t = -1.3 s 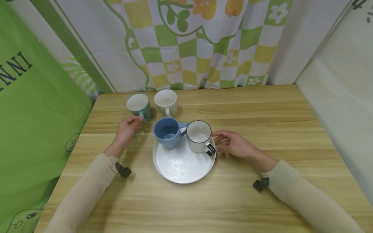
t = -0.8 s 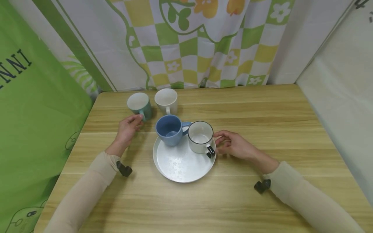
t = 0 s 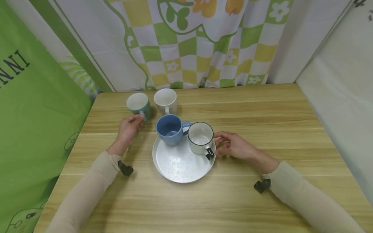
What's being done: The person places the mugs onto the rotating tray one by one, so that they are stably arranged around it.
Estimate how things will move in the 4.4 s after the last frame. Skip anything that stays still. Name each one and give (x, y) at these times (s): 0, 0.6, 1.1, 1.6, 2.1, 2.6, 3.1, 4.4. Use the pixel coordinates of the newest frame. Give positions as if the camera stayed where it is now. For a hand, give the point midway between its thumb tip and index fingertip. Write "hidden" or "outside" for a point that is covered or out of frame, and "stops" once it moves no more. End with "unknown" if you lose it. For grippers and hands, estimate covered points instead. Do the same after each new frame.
teal mug with white inside: (139, 106) (139, 105) (139, 105) (136, 106) (136, 109) (138, 112) (140, 115) (152, 123)
blue mug: (170, 129) (171, 129) (172, 128) (172, 128) (173, 127) (175, 127) (179, 125) (186, 126)
white mug with black rim and handle: (200, 138) (201, 139) (202, 140) (201, 140) (202, 141) (202, 143) (203, 146) (201, 153)
left hand: (147, 116) (147, 116) (145, 116) (141, 117) (140, 121) (141, 127) (142, 130) (149, 141)

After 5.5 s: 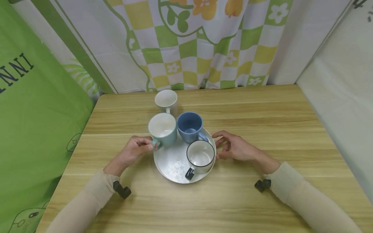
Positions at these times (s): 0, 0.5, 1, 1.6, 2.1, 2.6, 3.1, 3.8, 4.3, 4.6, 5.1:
teal mug with white inside: (163, 129) (166, 131) (169, 131) (169, 130) (172, 129) (173, 128) (176, 127) (180, 126) (181, 126) stops
blue mug: (190, 127) (192, 127) (195, 129) (196, 129) (198, 131) (200, 132) (201, 135) (203, 137) (203, 138) stops
white mug with black rim and handle: (200, 156) (199, 158) (196, 161) (195, 161) (193, 162) (191, 163) (188, 165) (184, 165) (182, 165) stops
left hand: (157, 147) (159, 147) (162, 147) (161, 144) (155, 136) (152, 127) (154, 122) (161, 118) (165, 117) (167, 116) (170, 115)

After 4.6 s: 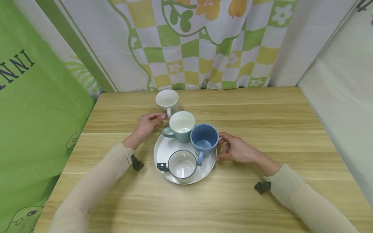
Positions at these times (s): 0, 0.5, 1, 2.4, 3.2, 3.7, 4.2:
teal mug with white inside: (182, 126) (184, 126) (185, 126) (190, 126) stops
plain white mug: (168, 102) (168, 102) (168, 101) (168, 103) (167, 104) (163, 106) (156, 110)
blue mug: (205, 140) (205, 141) (205, 141) (205, 148) stops
white mug with black rim and handle: (182, 166) (181, 166) (180, 166) (174, 164) stops
left hand: (168, 116) (171, 115) (172, 114) (173, 114) (170, 117) (166, 120) (157, 124)

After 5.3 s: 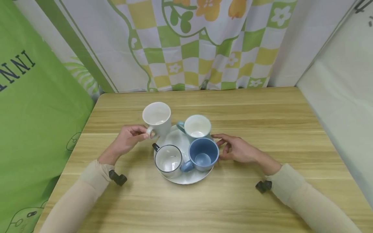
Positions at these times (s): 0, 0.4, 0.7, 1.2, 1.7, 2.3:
plain white mug: (157, 118) (162, 121) (163, 123) (164, 125) (167, 130) (169, 133)
left hand: (153, 135) (155, 138) (154, 139) (153, 140) (152, 143) (154, 145)

